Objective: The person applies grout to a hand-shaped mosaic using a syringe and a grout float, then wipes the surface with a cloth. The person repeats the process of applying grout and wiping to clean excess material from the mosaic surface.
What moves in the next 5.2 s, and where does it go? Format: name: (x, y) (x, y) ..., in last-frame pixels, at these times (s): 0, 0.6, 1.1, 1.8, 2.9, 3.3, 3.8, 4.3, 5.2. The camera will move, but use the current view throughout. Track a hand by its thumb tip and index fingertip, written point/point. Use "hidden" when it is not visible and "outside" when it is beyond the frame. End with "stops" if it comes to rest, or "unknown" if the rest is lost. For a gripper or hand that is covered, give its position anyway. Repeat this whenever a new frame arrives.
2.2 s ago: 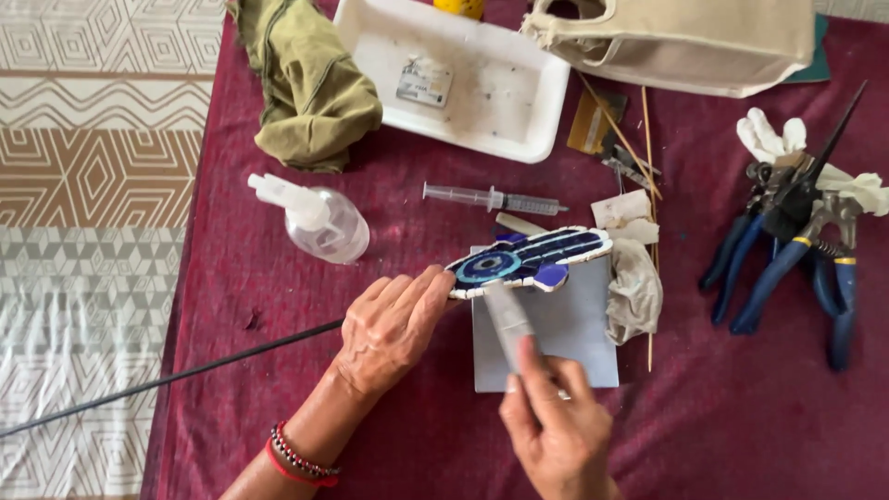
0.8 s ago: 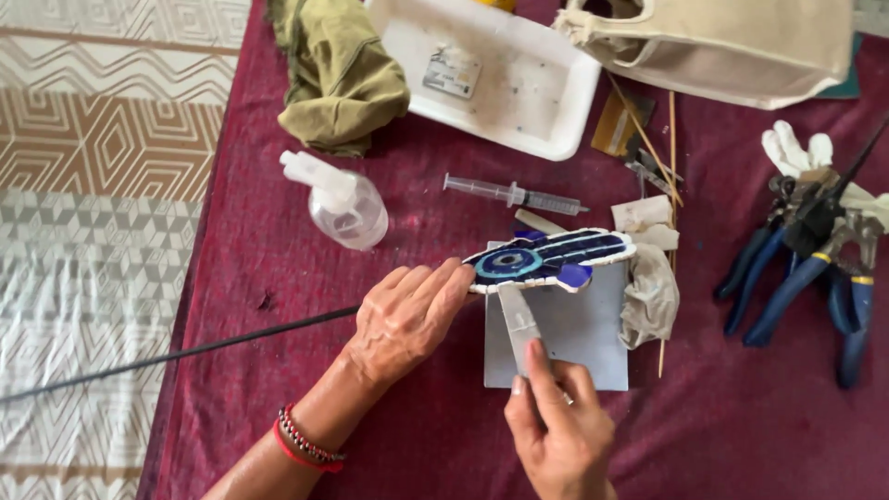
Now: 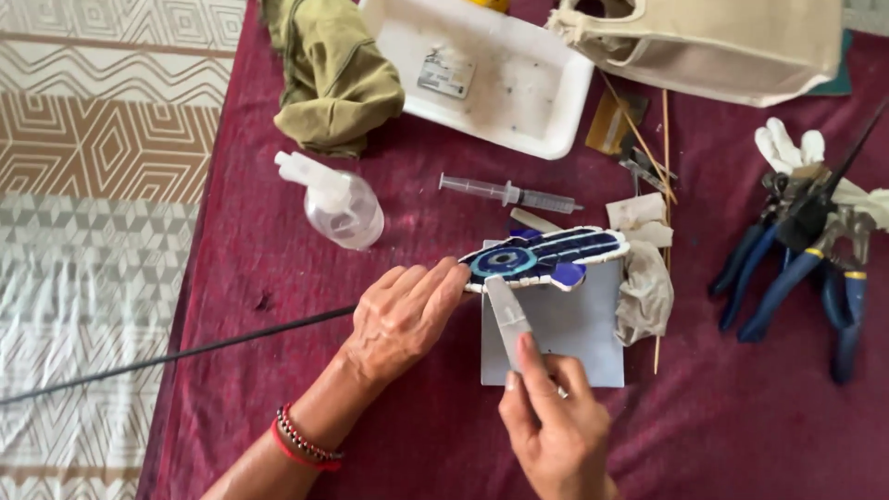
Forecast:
hand-shaped blue mosaic on a black rod: (539, 258) (541, 260) (537, 262) (536, 263) (536, 261) (536, 262) (531, 263) (532, 266) (508, 336)
gray nail file: (513, 329) (511, 328) (529, 324) (504, 338) (530, 325) (497, 339) (492, 331) (511, 325) (550, 316)
left hand: (458, 283)/(463, 267) (460, 285)/(465, 270) (459, 290)/(462, 273) (454, 291)/(459, 274) (452, 288)/(459, 273) (451, 288)/(458, 274) (447, 284)/(455, 276) (451, 295)/(458, 271) (433, 345)/(437, 325)
right hand: (512, 376)/(526, 341) (511, 375)/(522, 341) (526, 369)/(540, 335) (504, 382)/(516, 348) (525, 368)/(538, 336) (500, 384)/(508, 354) (497, 371)/(499, 342) (545, 354)/(520, 328) (623, 329)/(552, 287)

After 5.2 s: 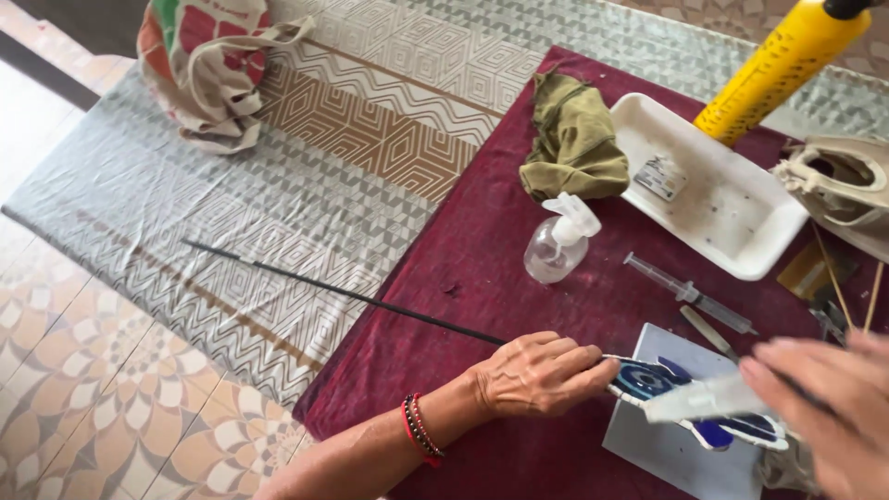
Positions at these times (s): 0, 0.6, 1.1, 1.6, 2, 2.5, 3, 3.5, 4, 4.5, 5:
hand-shaped blue mosaic on a black rod: (681, 396) (687, 395) (690, 399) (696, 394) (717, 385) (705, 379) stops
gray nail file: (729, 396) (648, 354) (652, 358) (702, 337) (870, 381) outside stops
clear plastic syringe: (689, 293) (689, 293) (689, 293) (689, 293) (689, 293) (689, 293) (689, 293) (839, 258) (826, 280) outside (673, 488)
small pin with a blue head: hidden hidden hidden hidden hidden hidden hidden hidden (692, 292) (655, 289) (626, 286)
left hand: (606, 374)/(614, 361) (605, 375)/(613, 364) (602, 372)/(621, 361) (605, 371)/(619, 358) (638, 366)/(653, 356) (646, 386)/(643, 349) (642, 388)/(654, 343) (672, 346)/(678, 317) (698, 296)/(684, 292) (609, 293)/(637, 279) (643, 396)/(662, 393)
right hand: (807, 437)/(745, 370) (687, 336)/(636, 340) (708, 337)/(649, 338) (758, 326)/(726, 310) (887, 423)/outside (781, 489)/(794, 473) (733, 333)/(730, 299) (786, 265)/(816, 241) (803, 281)/(825, 273) (866, 371)/outside outside

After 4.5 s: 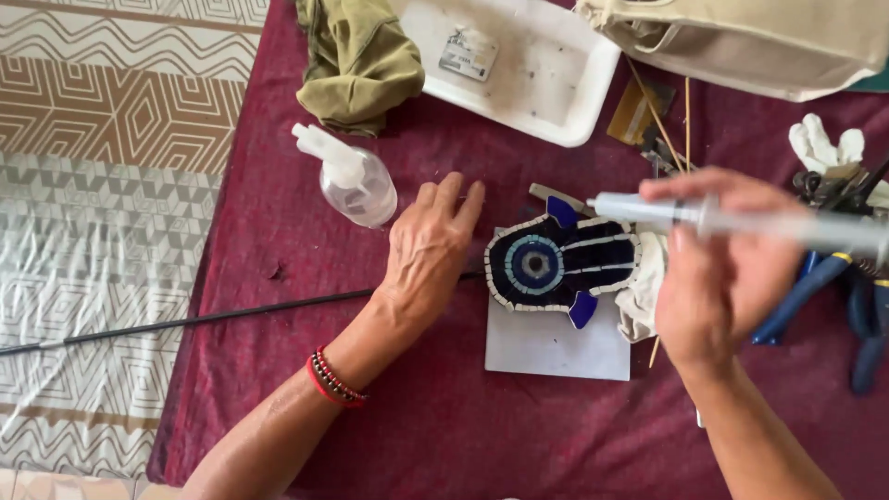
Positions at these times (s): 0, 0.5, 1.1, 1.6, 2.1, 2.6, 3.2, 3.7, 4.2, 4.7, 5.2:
clear plastic syringe: (722, 217) (551, 392) (517, 378) (506, 354) (504, 352) (504, 351) (508, 364) (516, 423) (509, 427) (509, 423) (509, 417)
small pin with a blue head: (488, 194) (466, 199) stops
left hand: (449, 212)/(469, 188) (500, 315)/(516, 306) (504, 305)/(511, 300) (460, 303)/(477, 298) (458, 312)/(475, 307) (457, 312)/(477, 302) (458, 308)/(477, 299) (499, 300)/(508, 297) (507, 300)/(518, 298) (500, 296)/(519, 301) (500, 293)/(515, 299)
right hand: (678, 221)/(724, 215) (526, 471)/(509, 464) (498, 449)/(489, 448) (468, 416)/(492, 427) (474, 393)/(483, 419) (473, 393)/(484, 416) (472, 386)/(474, 406) (511, 452)/(515, 461) (509, 453)/(506, 465) (504, 449)/(505, 463) (496, 447)/(497, 457)

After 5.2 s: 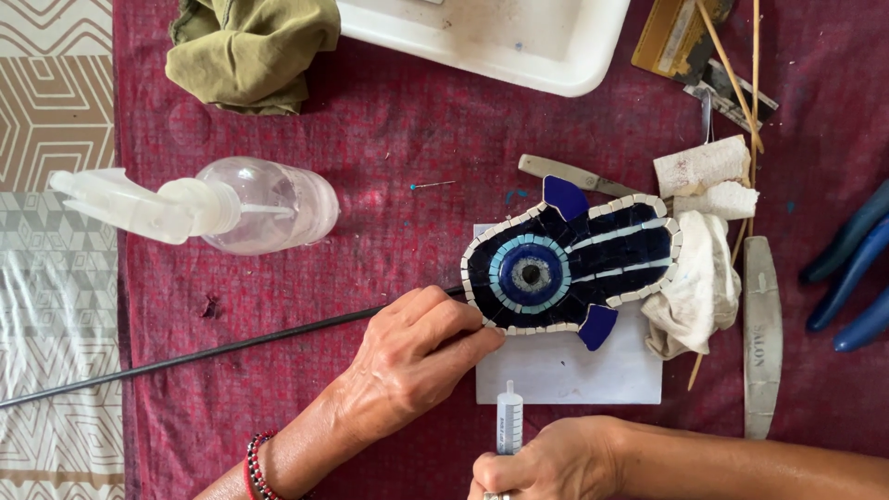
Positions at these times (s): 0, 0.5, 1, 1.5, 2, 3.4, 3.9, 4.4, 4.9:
clear plastic syringe: (510, 433) (510, 432) (515, 430) (563, 390) (511, 403) (562, 374) stops
crumpled off-white cloth: (693, 286) (693, 286) (693, 286) (693, 286) (693, 286) (693, 286) (713, 272) (810, 259) (782, 264)
left hand: (475, 329)/(498, 331) (486, 335)/(500, 330) (496, 368)/(501, 327) (495, 367)/(496, 331) (434, 317)/(431, 275) (404, 298)/(409, 291) (497, 330)/(465, 260) (436, 320)/(425, 239) (430, 303)/(427, 220)
right hand: (491, 487)/(495, 490) (483, 475)/(490, 478) (498, 467)/(504, 475) outside/(488, 473) (486, 447)/(489, 361) (545, 371)/(536, 316) (730, 276)/(743, 247) (681, 250)/(660, 205) (585, 280)/(565, 229)

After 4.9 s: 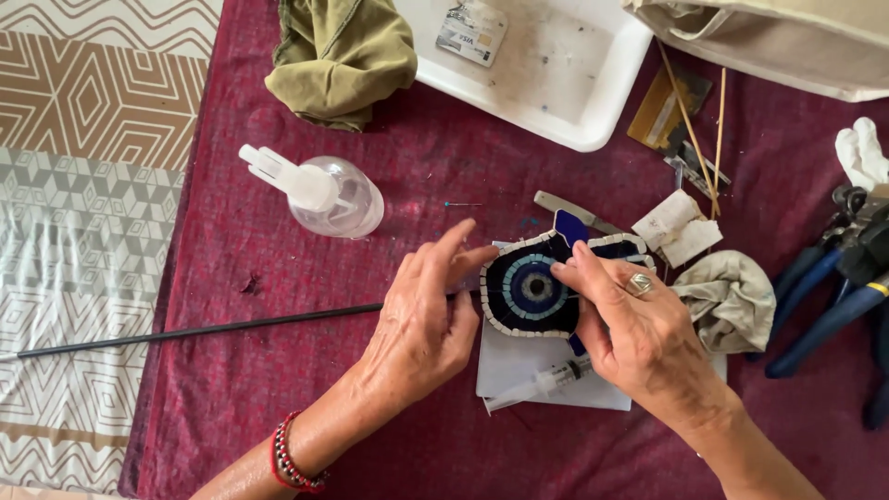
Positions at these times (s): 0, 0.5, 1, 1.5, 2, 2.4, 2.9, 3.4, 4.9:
left hand: (460, 296)/(473, 226) (480, 279)/(488, 217) (509, 265)/(513, 218) (504, 269)/(538, 213) (476, 278)/(501, 194) (464, 352)/(448, 285) (460, 337)/(444, 263) (487, 320)/(483, 278) (473, 296)/(486, 268)
right hand: (586, 292)/(581, 244) (578, 298)/(580, 248) (577, 291)/(603, 222) (577, 293)/(633, 207) (576, 297)/(636, 206) (578, 297)/(631, 209) (578, 296)/(629, 209) (576, 297)/(627, 211) (551, 331)/(567, 336)

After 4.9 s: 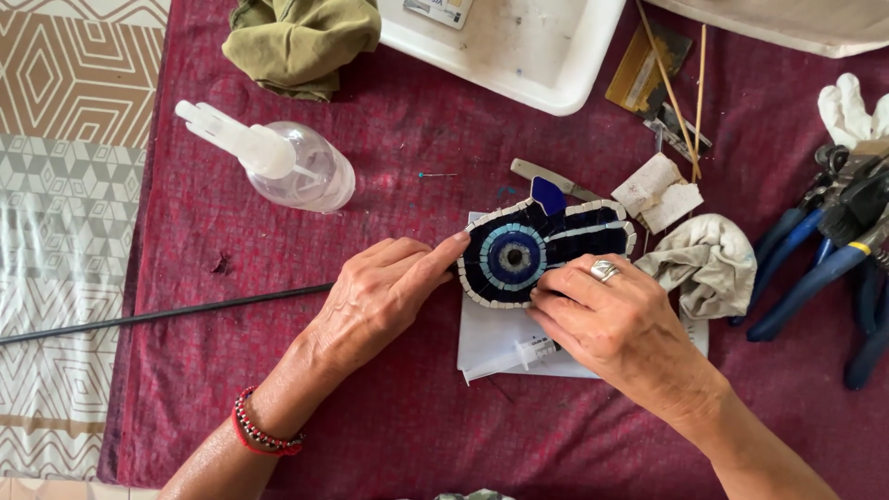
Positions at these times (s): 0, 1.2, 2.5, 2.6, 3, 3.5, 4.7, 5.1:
right hand: (528, 300)/(543, 305) (510, 304)/(547, 310) (672, 200)/(624, 185) (667, 203)/(619, 195) (679, 208)/(632, 200) (687, 239)/(646, 228) (666, 282)/(637, 263) (662, 287)/(637, 274)

